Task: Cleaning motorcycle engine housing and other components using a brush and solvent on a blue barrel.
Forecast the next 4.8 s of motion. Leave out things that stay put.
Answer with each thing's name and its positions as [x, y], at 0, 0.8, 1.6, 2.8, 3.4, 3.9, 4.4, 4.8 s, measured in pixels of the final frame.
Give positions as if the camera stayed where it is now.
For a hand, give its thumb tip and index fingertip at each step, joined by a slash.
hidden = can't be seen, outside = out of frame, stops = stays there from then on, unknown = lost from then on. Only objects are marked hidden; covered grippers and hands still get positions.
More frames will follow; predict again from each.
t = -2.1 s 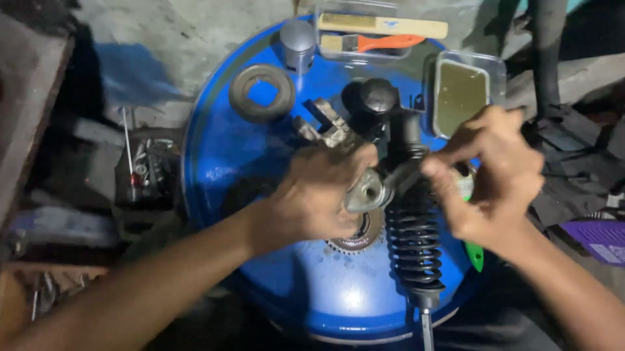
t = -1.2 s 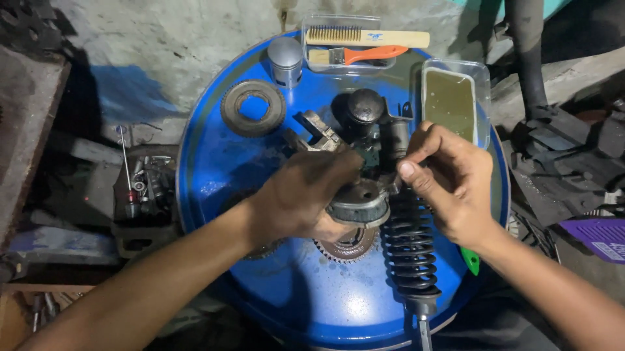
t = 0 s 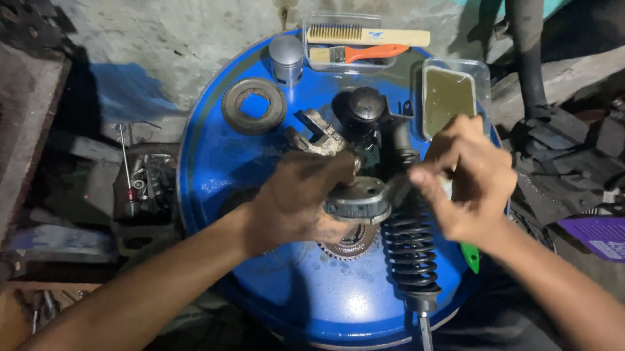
oval metal and rubber mount: [357, 201] [356, 199] [358, 205] [343, 196] [341, 184] [332, 188] stops
small black scrub brush: [403, 183] [397, 181] [398, 192] [459, 115] [414, 145] [355, 198] [341, 206] [364, 170]
left hand: [362, 210]/[353, 183] [358, 208]/[347, 185] [365, 211]/[363, 177] [349, 155]/[391, 169] [352, 140]/[362, 158] [336, 140]/[358, 164] [336, 141]/[342, 157] [334, 144]/[339, 148]
right hand: [414, 170]/[429, 183] [403, 163]/[420, 174] [403, 179]/[421, 189] [461, 135]/[458, 106] [428, 141]/[428, 142] [363, 196]/[366, 204] [352, 213]/[345, 210] [366, 176]/[383, 194]

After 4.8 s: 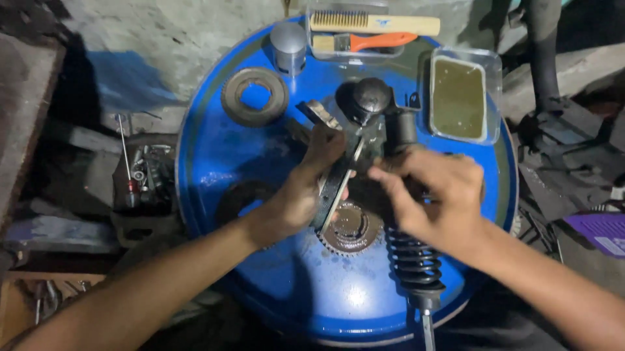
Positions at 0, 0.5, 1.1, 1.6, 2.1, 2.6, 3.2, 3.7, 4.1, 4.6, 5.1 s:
oval metal and rubber mount: [336, 185] [335, 184] [333, 183] [330, 179] [334, 190] [334, 186] [340, 183] [348, 173] [345, 179] [350, 186] [352, 187]
small black scrub brush: [372, 166] [355, 193] [360, 172] [345, 190] [368, 177] [369, 173] [380, 155] [390, 145] [382, 167] [394, 171] [390, 167]
left hand: [340, 138]/[345, 141] [338, 141]/[342, 150] [338, 136]/[345, 142] [329, 133]/[308, 119] [320, 131]/[357, 171] [331, 134]/[353, 159] [341, 128]/[350, 170] [326, 128]/[363, 169] [336, 134]/[356, 157] [351, 151]/[358, 154] [351, 152]/[355, 163]
right hand: [374, 172]/[391, 192] [359, 203]/[373, 215] [366, 178]/[381, 190] [354, 192]/[359, 209] [375, 181]/[385, 198] [378, 180]/[384, 192] [383, 164]/[395, 175] [394, 150]/[413, 171] [387, 173]/[404, 187] [407, 177]/[426, 197] [403, 172]/[422, 194]

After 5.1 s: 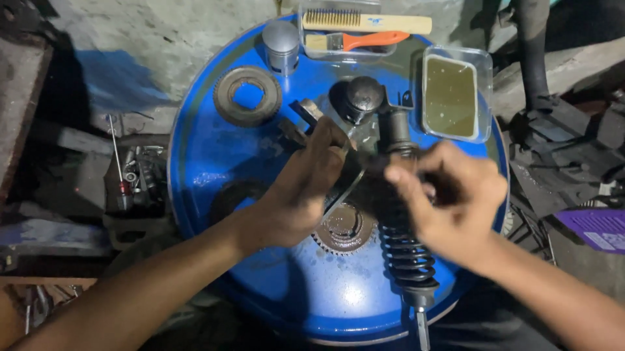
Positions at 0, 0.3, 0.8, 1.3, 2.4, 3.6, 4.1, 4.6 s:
oval metal and rubber mount: [342, 185] [338, 186] [336, 206] [351, 189] [337, 176] [350, 145] [359, 159] [357, 158]
small black scrub brush: [381, 165] [385, 154] [413, 148] [401, 182] [372, 153] [463, 112] [393, 137] [386, 153]
left hand: [340, 150]/[345, 162] [338, 141]/[353, 188] [352, 139]/[362, 213] [350, 160]/[366, 190] [337, 143]/[356, 120] [326, 124]/[366, 127] [347, 158]/[360, 141] [363, 196]/[369, 115]
right hand: [393, 170]/[413, 191] [392, 160]/[408, 173] [423, 141]/[426, 141] [405, 182]/[400, 187] [373, 161]/[379, 153] [470, 124]/[466, 113] [398, 143]/[404, 137] [396, 162]/[406, 169]

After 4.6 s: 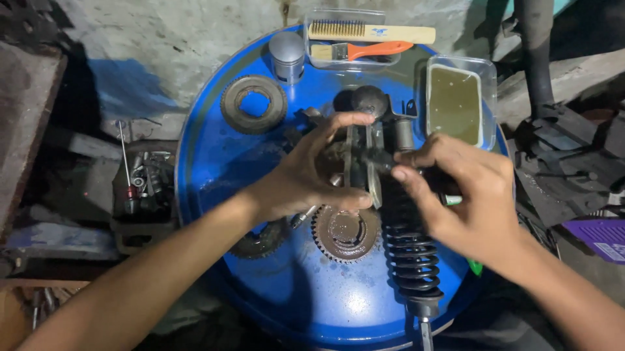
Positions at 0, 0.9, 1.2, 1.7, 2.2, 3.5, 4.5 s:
oval metal and rubber mount: [359, 166] [344, 176] [344, 182] [345, 182] [336, 170] [335, 178] [333, 178]
small black scrub brush: [388, 161] [361, 209] [369, 193] [389, 158] [372, 162] [360, 195] [363, 191]
left hand: [365, 204]/[372, 124] [352, 247]/[368, 128] [342, 246]/[372, 128] [332, 256]/[373, 131] [344, 223]/[371, 138] [335, 216]/[353, 161] [336, 209]/[348, 160]
right hand: [398, 170]/[408, 177] [374, 217]/[368, 216] [376, 204]/[381, 203] [395, 166]/[404, 182] [378, 172]/[388, 180] [363, 206]/[371, 204] [379, 196]/[377, 204]

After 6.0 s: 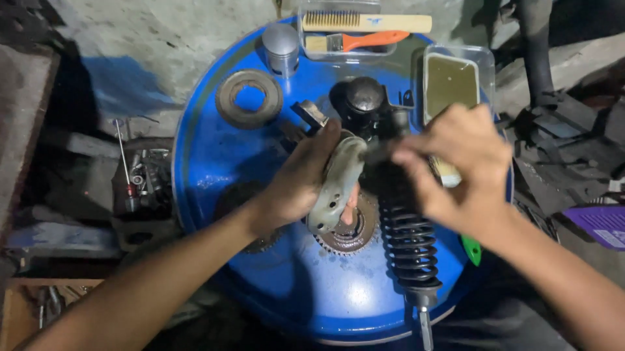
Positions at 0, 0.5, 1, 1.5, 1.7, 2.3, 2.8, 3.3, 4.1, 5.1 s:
oval metal and rubber mount: [337, 185] [338, 191] [336, 187] [337, 193] [331, 197] [331, 196] [324, 194] [329, 202] [329, 203] [325, 210]
small black scrub brush: [389, 149] [381, 153] [373, 162] [366, 181] [372, 168] [432, 106] [474, 101] [379, 183] [374, 180] [352, 220]
left hand: [337, 124]/[355, 207] [343, 130]/[352, 203] [341, 123]/[354, 184] [344, 137]/[357, 187] [346, 136]/[347, 200] [349, 140]/[362, 189] [342, 131]/[360, 193] [354, 143]/[353, 210] [353, 140]/[361, 193] [348, 165]/[322, 192]
right hand: [403, 147]/[400, 156] [398, 144]/[391, 163] [401, 154]/[384, 175] [386, 177]/[377, 192] [392, 168]/[382, 175] [445, 109]/[449, 117] [499, 117]/[481, 95] [386, 184]/[381, 181] [389, 171]/[382, 182] [380, 206]/[360, 227]

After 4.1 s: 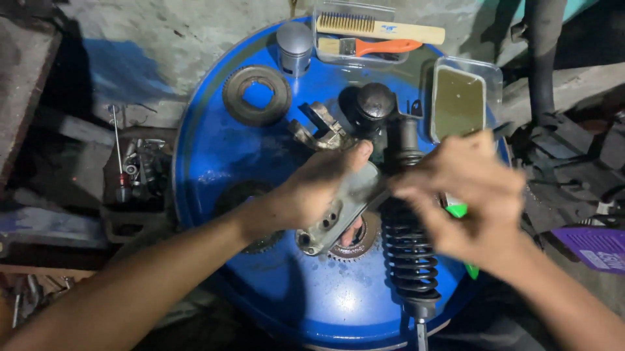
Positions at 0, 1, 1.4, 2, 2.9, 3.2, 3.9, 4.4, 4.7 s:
oval metal and rubber mount: [339, 209] [336, 216] [335, 222] [344, 245] [355, 171] [353, 178] [355, 195] [347, 215] [344, 210]
small black scrub brush: [388, 189] [365, 228] [382, 211] [393, 215] [487, 105] [393, 181] [413, 172] [402, 197] [400, 195]
left hand: [368, 146]/[371, 200] [365, 172]/[333, 197] [367, 177]/[326, 202] [352, 209]/[372, 187] [382, 199]/[360, 172] [366, 145]/[345, 171] [378, 225]/[376, 202] [386, 163]/[361, 236] [373, 157]/[366, 207]
right hand: [405, 181]/[395, 191] [395, 217]/[371, 236] [408, 200]/[394, 213] [405, 211]/[399, 206] [505, 116]/[493, 98] [407, 183]/[403, 184] [427, 162]/[423, 174] [431, 192]/[411, 201] [435, 186]/[433, 214]

